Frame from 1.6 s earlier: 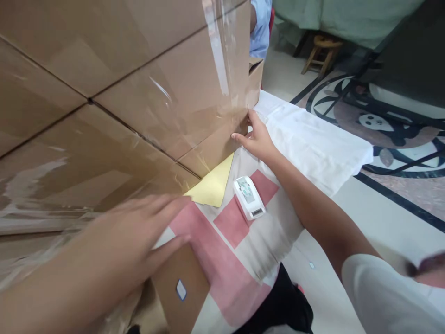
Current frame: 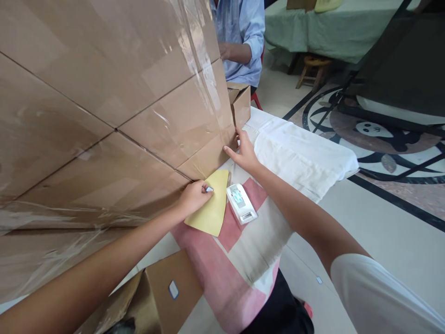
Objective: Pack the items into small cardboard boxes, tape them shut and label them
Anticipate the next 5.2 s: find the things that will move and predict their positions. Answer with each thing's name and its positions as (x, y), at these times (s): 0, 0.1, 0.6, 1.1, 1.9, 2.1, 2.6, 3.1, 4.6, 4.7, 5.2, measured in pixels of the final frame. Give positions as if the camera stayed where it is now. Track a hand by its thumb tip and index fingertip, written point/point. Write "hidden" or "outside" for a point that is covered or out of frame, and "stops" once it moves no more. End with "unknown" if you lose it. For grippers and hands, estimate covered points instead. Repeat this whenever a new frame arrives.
small cardboard box with tape patches: (143, 302) (143, 302) (143, 302) (143, 302) (129, 317) (132, 317) (133, 317) (136, 317) (129, 313) (129, 314) (126, 315)
small blue-edged white label: (209, 189) (207, 192) (167, 223) outside (186, 307) (179, 296) (176, 289) (178, 284) hidden hidden hidden
left hand: (211, 192)/(208, 193) (208, 196)/(204, 199) (173, 225)/(156, 238) outside outside outside outside outside outside outside outside
right hand: (223, 148)/(232, 128) (224, 148)/(232, 127) (234, 144)/(241, 125) outside (178, 317)/(196, 296) (169, 304)/(189, 289) (169, 296)/(181, 284) (167, 294)/(181, 282) (174, 305)/(159, 287) stops

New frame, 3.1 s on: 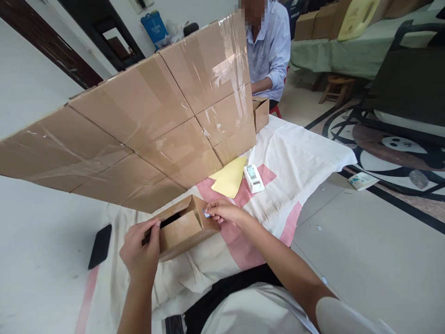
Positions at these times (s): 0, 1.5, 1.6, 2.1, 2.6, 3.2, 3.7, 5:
small cardboard box with tape patches: (181, 228) (177, 226) (177, 227) (175, 226) (175, 226) (171, 227) (172, 228) (173, 231)
left hand: (156, 224)/(159, 222) (168, 224)/(170, 222) (166, 224)/(168, 222) (165, 225)/(168, 223) (153, 224)/(152, 223) (143, 222)/(142, 224) (158, 229)/(159, 231) (166, 239)/(161, 234)
right hand: (202, 214)/(209, 214) (206, 218)/(198, 210) (206, 218)/(198, 210) (207, 219)/(199, 210) (205, 207)/(201, 191) (176, 238)/(169, 221) (178, 237)/(167, 220) (179, 236)/(171, 221)

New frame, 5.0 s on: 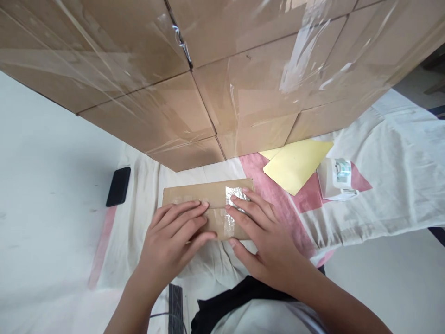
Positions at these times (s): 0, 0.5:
left hand: (210, 230)/(206, 223) (204, 239)/(208, 236)

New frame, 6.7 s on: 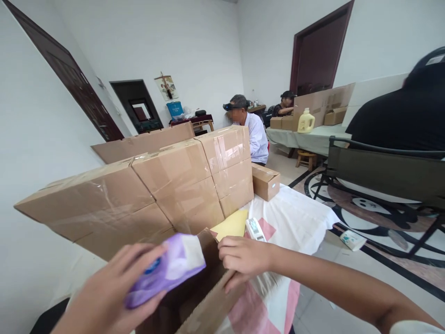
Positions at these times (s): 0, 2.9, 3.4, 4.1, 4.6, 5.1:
small brown cardboard box: (198, 292) hidden (178, 282) stops
purple soft pack: (167, 267) hidden (176, 274) stops
strip of clear tape: hidden hidden hidden (255, 236) (261, 245) (262, 245)
right hand: (228, 304)/(228, 272) (267, 227)/(263, 230) (256, 233)/(264, 236) (251, 232)/(266, 233) (258, 239)/(272, 249) (258, 242)/(273, 253)

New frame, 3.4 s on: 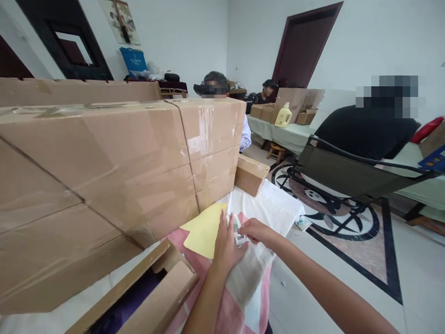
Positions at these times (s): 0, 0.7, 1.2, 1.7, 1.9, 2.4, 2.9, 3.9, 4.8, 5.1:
small brown cardboard box: (143, 297) (143, 297) (143, 297) (143, 297) (143, 297) (143, 297) (143, 297) (143, 297) (119, 325) (126, 311)
strip of clear tape: hidden (239, 239) (246, 250) (245, 248) (244, 249) (245, 253) (244, 252) (230, 294) outside (118, 316)
left hand: (245, 241)/(233, 214) (244, 243)/(231, 214) (244, 242)/(230, 214) (244, 242)/(230, 214) (243, 243)/(231, 215) (242, 238)/(234, 216) (238, 240)/(234, 216) (232, 302)/(231, 287) outside (111, 319)/(113, 319)
right hand: (237, 233)/(246, 236) (235, 235)/(251, 235) (242, 244)/(256, 252) (240, 245)/(255, 256) (239, 245)/(254, 256) (238, 246)/(254, 257) (239, 247)/(253, 258) (235, 311)/(240, 318) (153, 279)/(132, 276) (154, 280)/(132, 276)

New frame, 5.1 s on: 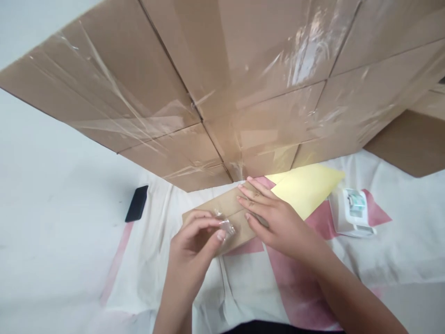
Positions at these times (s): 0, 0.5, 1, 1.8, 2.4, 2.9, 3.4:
left hand: (222, 227)/(222, 227) (225, 226)/(218, 221) (226, 228)/(220, 221) (220, 205)/(213, 193) (222, 216)/(214, 197) (223, 214)/(212, 200) (227, 214)/(220, 203)
right hand: (248, 214)/(232, 201) (249, 216)/(233, 203) (249, 217)/(236, 205) (251, 216)/(237, 206) (250, 222)/(239, 209) (270, 189)/(260, 185) (272, 191)/(274, 179)

